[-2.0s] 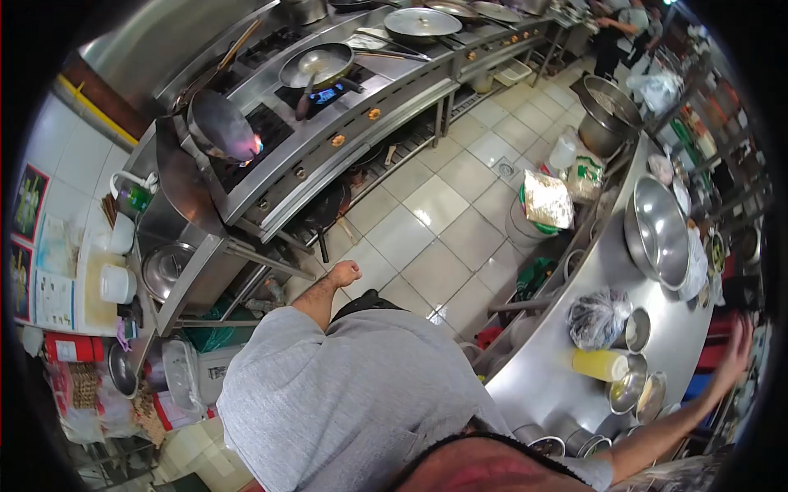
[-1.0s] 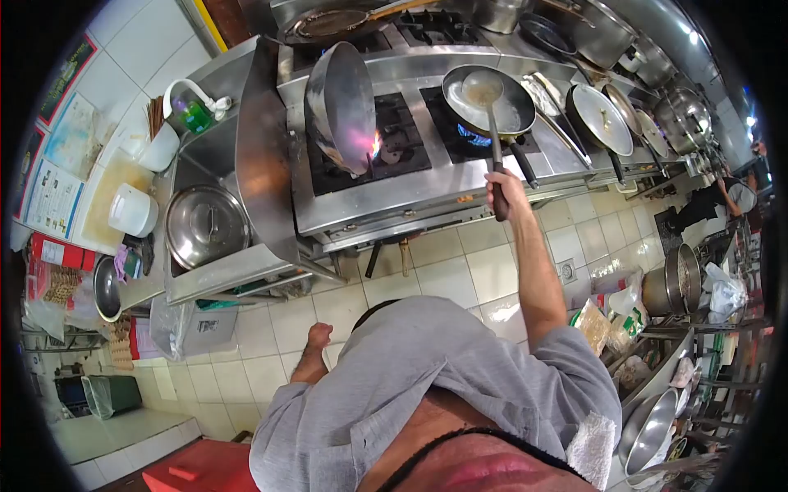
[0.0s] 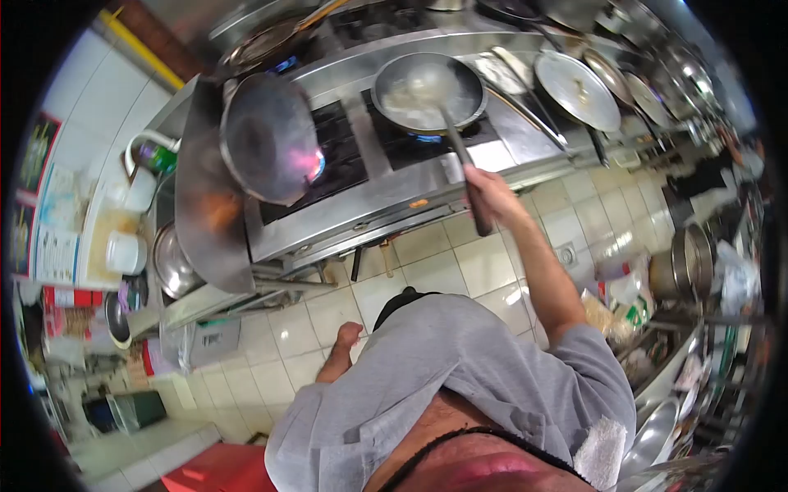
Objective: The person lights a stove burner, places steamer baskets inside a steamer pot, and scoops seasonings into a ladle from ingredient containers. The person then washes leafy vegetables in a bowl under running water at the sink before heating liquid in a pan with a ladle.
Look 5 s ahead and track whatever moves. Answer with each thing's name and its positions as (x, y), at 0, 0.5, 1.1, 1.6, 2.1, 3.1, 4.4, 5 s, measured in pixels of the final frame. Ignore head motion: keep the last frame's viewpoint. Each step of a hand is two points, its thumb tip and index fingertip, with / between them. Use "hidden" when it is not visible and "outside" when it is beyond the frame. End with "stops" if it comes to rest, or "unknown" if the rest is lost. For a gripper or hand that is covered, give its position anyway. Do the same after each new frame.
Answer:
long metal tongs: (529, 108) (513, 92) (529, 61) (375, 233) (342, 248) (274, 198) (436, 151) (528, 100)
left hand: (362, 323)/(359, 324) (387, 309)/(382, 310) (397, 291)/(390, 290) (364, 250)/(376, 223) (326, 243)/(345, 230) (291, 192)/(296, 211) (354, 276)/(365, 267) (405, 319)/(399, 323)
right hand: (468, 170)/(467, 180) (538, 129)/(551, 121) (552, 116)/(554, 120) (421, 272)/(426, 244) (361, 286)/(370, 258) (326, 252)/(331, 231) (462, 251)/(475, 233) (540, 145)/(554, 144)

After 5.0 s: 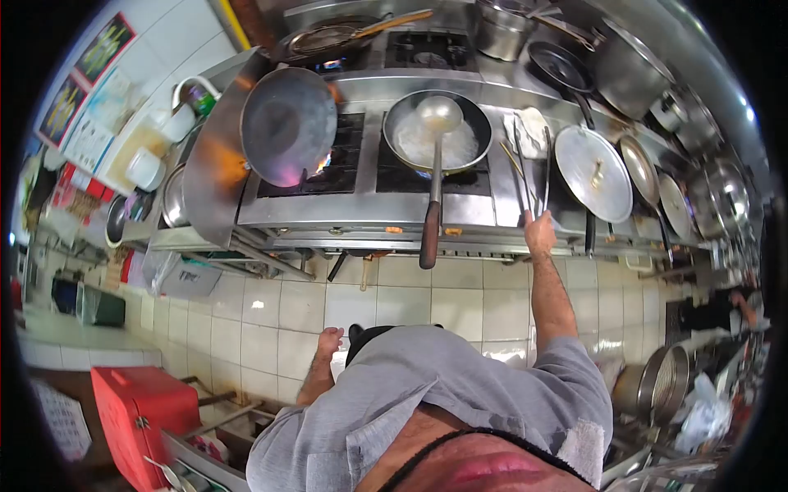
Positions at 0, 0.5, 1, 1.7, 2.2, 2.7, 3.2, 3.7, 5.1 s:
long steel ladle with wooden handle: (437, 166) (437, 166) (473, 173) (453, 180) (460, 183) (448, 185) (452, 193) (452, 189) (484, 174)
left hand: (342, 327)/(338, 329) (351, 332)/(347, 334) (346, 311)/(343, 313) (340, 310)/(337, 309) (336, 322)/(332, 324) (338, 320)/(333, 318) (341, 320)/(336, 321) (343, 320)/(338, 320) (355, 326)/(350, 328)
right hand: (527, 214)/(543, 217) (466, 215)/(441, 226) (477, 253)/(482, 237) (432, 247)/(440, 242) (437, 246)/(444, 242) (430, 249)/(438, 248) (439, 246)/(445, 247) (448, 243)/(451, 244) (493, 241)/(505, 211)

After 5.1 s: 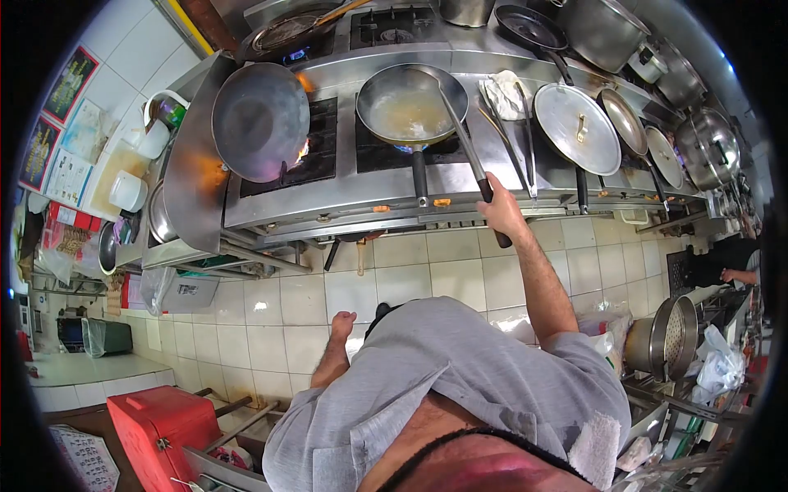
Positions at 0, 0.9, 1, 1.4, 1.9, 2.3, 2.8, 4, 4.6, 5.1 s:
long steel ladle with wooden handle: (464, 139) (477, 153) (474, 150) (451, 171) (470, 182) (448, 149) (467, 148) stops
steel bowl of leafy greens: hidden hidden hidden outside outside outside outside outside outside (142, 285)
left hand: (356, 312)/(351, 314) (411, 173)/(434, 180) (416, 167)/(431, 176) (432, 166)/(424, 179) (418, 178)/(423, 190) (327, 273)/(334, 275) (360, 282)/(361, 287) (420, 368)/(419, 362) (310, 370)/(320, 354) (129, 294)/(140, 278)
right hand: (482, 206)/(490, 173) (516, 236)/(521, 201) (502, 225)/(509, 195) (458, 244)/(471, 217) (446, 242)/(465, 214) (448, 198)/(451, 199) (535, 273)/(525, 269) outside outside (174, 284)/(176, 272)

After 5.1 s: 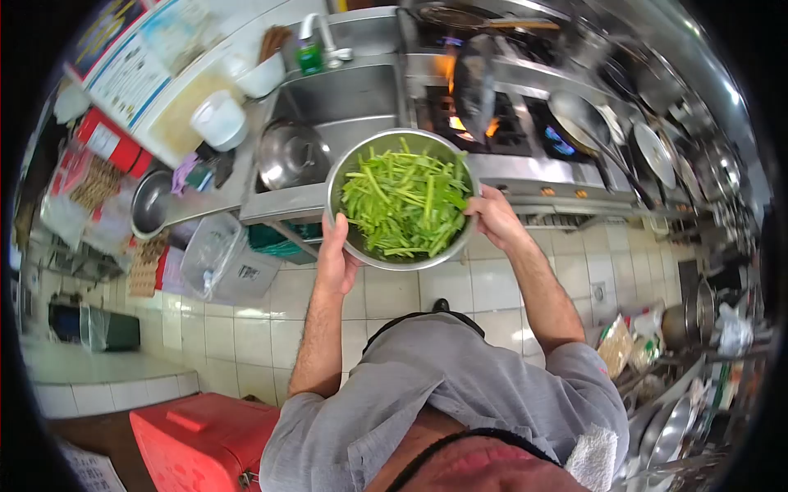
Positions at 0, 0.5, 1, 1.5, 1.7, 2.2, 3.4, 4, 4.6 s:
steel bowl of leafy greens: (403, 199) (296, 138) (315, 109) (333, 96) (333, 92) (314, 96) (318, 93) (329, 95) (327, 89)
left hand: (340, 216)/(349, 199) (265, 161)/(268, 160) (287, 125)/(292, 127) (311, 106)/(315, 106) (312, 104)/(314, 103) (298, 111)/(298, 110) (302, 108)/(301, 106) (310, 109)/(311, 107) (310, 104)/(309, 104)
right hand: (466, 208)/(456, 195) (338, 66)/(343, 72) (345, 46)/(346, 57) (337, 60)/(349, 52) (322, 94)/(331, 81) (317, 98)/(321, 90) (318, 105)/(316, 95) (329, 99)/(324, 92) (330, 100)/(324, 85)

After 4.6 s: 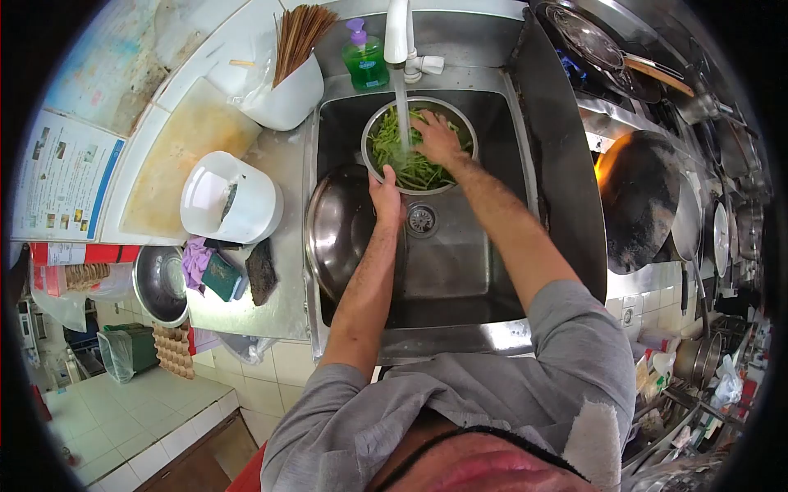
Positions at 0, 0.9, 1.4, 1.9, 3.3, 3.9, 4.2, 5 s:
steel bowl of leafy greens: (419, 145) (406, 148) (427, 151) (414, 146) (413, 141) (417, 157) (417, 157) (387, 148)
left hand: (387, 166)/(380, 157) (376, 168)/(370, 158) (386, 164)/(386, 158) (380, 166)/(377, 159) (382, 162)/(375, 154) (384, 175)/(380, 166) (384, 173)/(380, 165) (367, 171)/(358, 162)
right hand: (416, 155)/(404, 124) (407, 161)/(413, 125) (414, 186)/(391, 147) (427, 172)/(412, 152) (418, 162)/(399, 141) (403, 175)/(388, 146) (397, 154)/(395, 134) (397, 164)/(387, 149)

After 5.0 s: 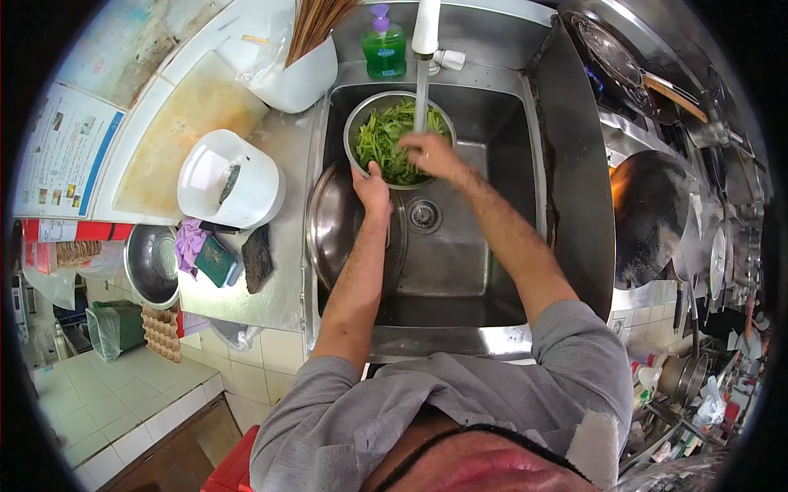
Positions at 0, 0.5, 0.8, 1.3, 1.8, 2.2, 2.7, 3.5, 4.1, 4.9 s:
steel bowl of leafy greens: (399, 140) (404, 135) (420, 139) (418, 159) (423, 158) (420, 168) (402, 227) (187, 180) (198, 171) (198, 171)
left hand: (376, 162)/(367, 152) (382, 160)/(369, 151) (400, 167)/(383, 151) (386, 181)/(372, 155) (398, 183)/(381, 159) (396, 199)/(380, 173) (363, 271)/(347, 241) (196, 224)/(204, 216) (616, 385)/(612, 379) (620, 310)/(608, 303)
right hand: (408, 158)/(398, 141) (415, 161)/(417, 140) (419, 150)/(407, 139) (409, 120)/(406, 112) (420, 94)/(409, 95) (438, 86)/(443, 70) (455, 52)/(452, 57) (525, 393)/(521, 381) (665, 403)/(666, 397) (699, 344)/(693, 336)

